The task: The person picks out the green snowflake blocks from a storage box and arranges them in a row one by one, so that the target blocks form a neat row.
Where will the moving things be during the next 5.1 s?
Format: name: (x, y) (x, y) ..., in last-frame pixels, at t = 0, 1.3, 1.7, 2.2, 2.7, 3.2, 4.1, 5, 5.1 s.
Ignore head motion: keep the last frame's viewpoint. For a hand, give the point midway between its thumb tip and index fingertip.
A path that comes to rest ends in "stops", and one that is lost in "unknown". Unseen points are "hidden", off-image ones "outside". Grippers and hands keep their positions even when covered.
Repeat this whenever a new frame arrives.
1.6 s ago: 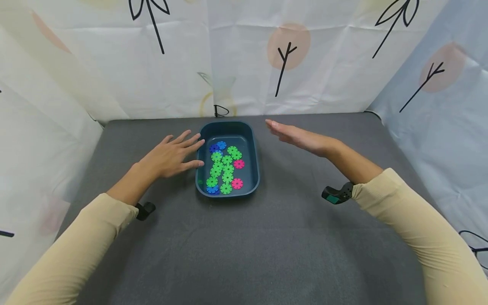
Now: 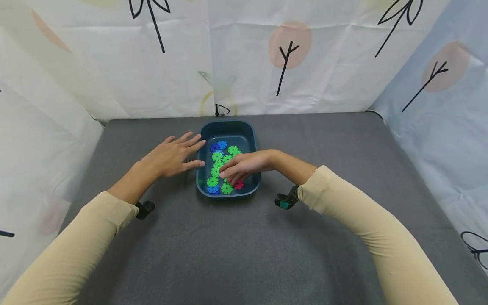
green snowflake block: (226, 189) hidden hidden (225, 193) (247, 183) (260, 160) (267, 160) stops
right hand: (219, 174) (209, 188) (213, 189) (220, 191) (241, 176) (260, 152) (270, 156) (259, 131) (251, 132)

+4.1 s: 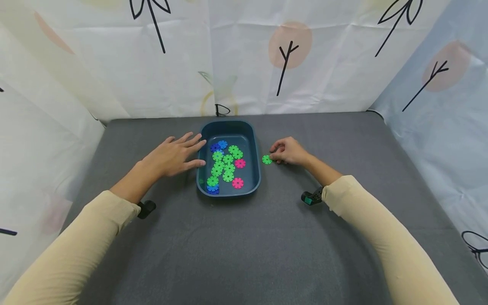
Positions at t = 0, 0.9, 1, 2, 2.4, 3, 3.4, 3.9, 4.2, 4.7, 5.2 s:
green snowflake block: (213, 181) (213, 181) (213, 181) (213, 181) (206, 180) (204, 180) (203, 182) (205, 181) (210, 182) (245, 166) (275, 152)
right hand: (270, 155) (259, 131) (251, 131) (212, 167) (208, 170) (202, 172) (201, 172) (202, 174) (210, 176) (246, 164) (278, 151)

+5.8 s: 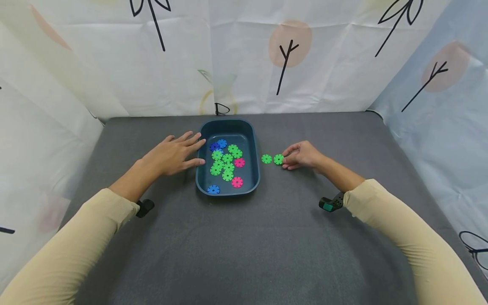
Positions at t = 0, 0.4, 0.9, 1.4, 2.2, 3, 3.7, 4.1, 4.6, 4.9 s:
green snowflake block: (227, 175) (227, 175) (227, 175) (227, 175) (227, 175) (214, 182) (205, 183) (204, 185) (207, 186) (213, 186)
right hand: (282, 159) (282, 159) (280, 149) (256, 134) (224, 160) (211, 169) (204, 180) (203, 182) (208, 182) (214, 180)

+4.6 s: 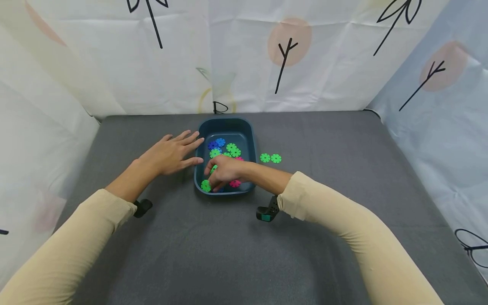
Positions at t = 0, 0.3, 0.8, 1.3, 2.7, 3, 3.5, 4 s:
green snowflake block: (206, 186) (211, 185) (253, 166) (287, 155) (286, 159) stops
right hand: (206, 181) (212, 180) (255, 160) (291, 151) (292, 144) (274, 131) (232, 143) (214, 155)

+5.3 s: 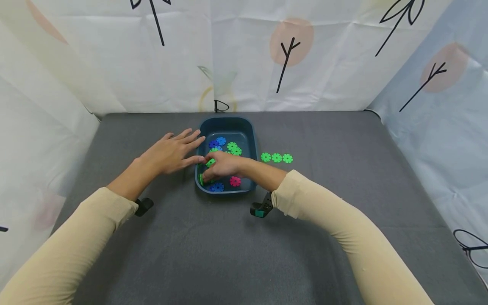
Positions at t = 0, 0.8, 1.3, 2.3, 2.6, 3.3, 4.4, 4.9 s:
green snowflake block: (202, 179) (210, 186) (243, 171) (300, 155) (298, 158) stops
green snowflake block: (217, 172) (217, 172) (217, 172) (217, 172) (217, 172) (217, 172) (217, 172) (201, 183)
right hand: (200, 171) (208, 180) (244, 164) (304, 152) (303, 156) (291, 134) (218, 161) (207, 174)

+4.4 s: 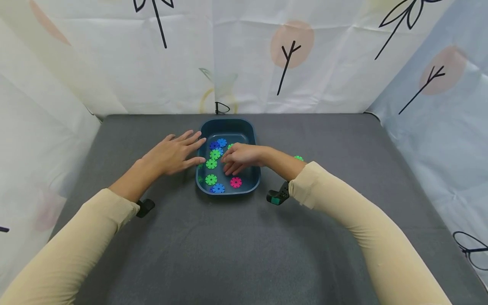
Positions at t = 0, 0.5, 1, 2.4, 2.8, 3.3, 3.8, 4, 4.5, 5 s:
green snowflake block: (211, 180) (208, 182) hidden (254, 173) (277, 159) (310, 153) (316, 160) (313, 160) stops
right hand: (219, 163) (208, 175) (202, 182) (250, 163) (277, 150) (312, 145) (320, 153) (318, 154) (315, 157) (309, 143)

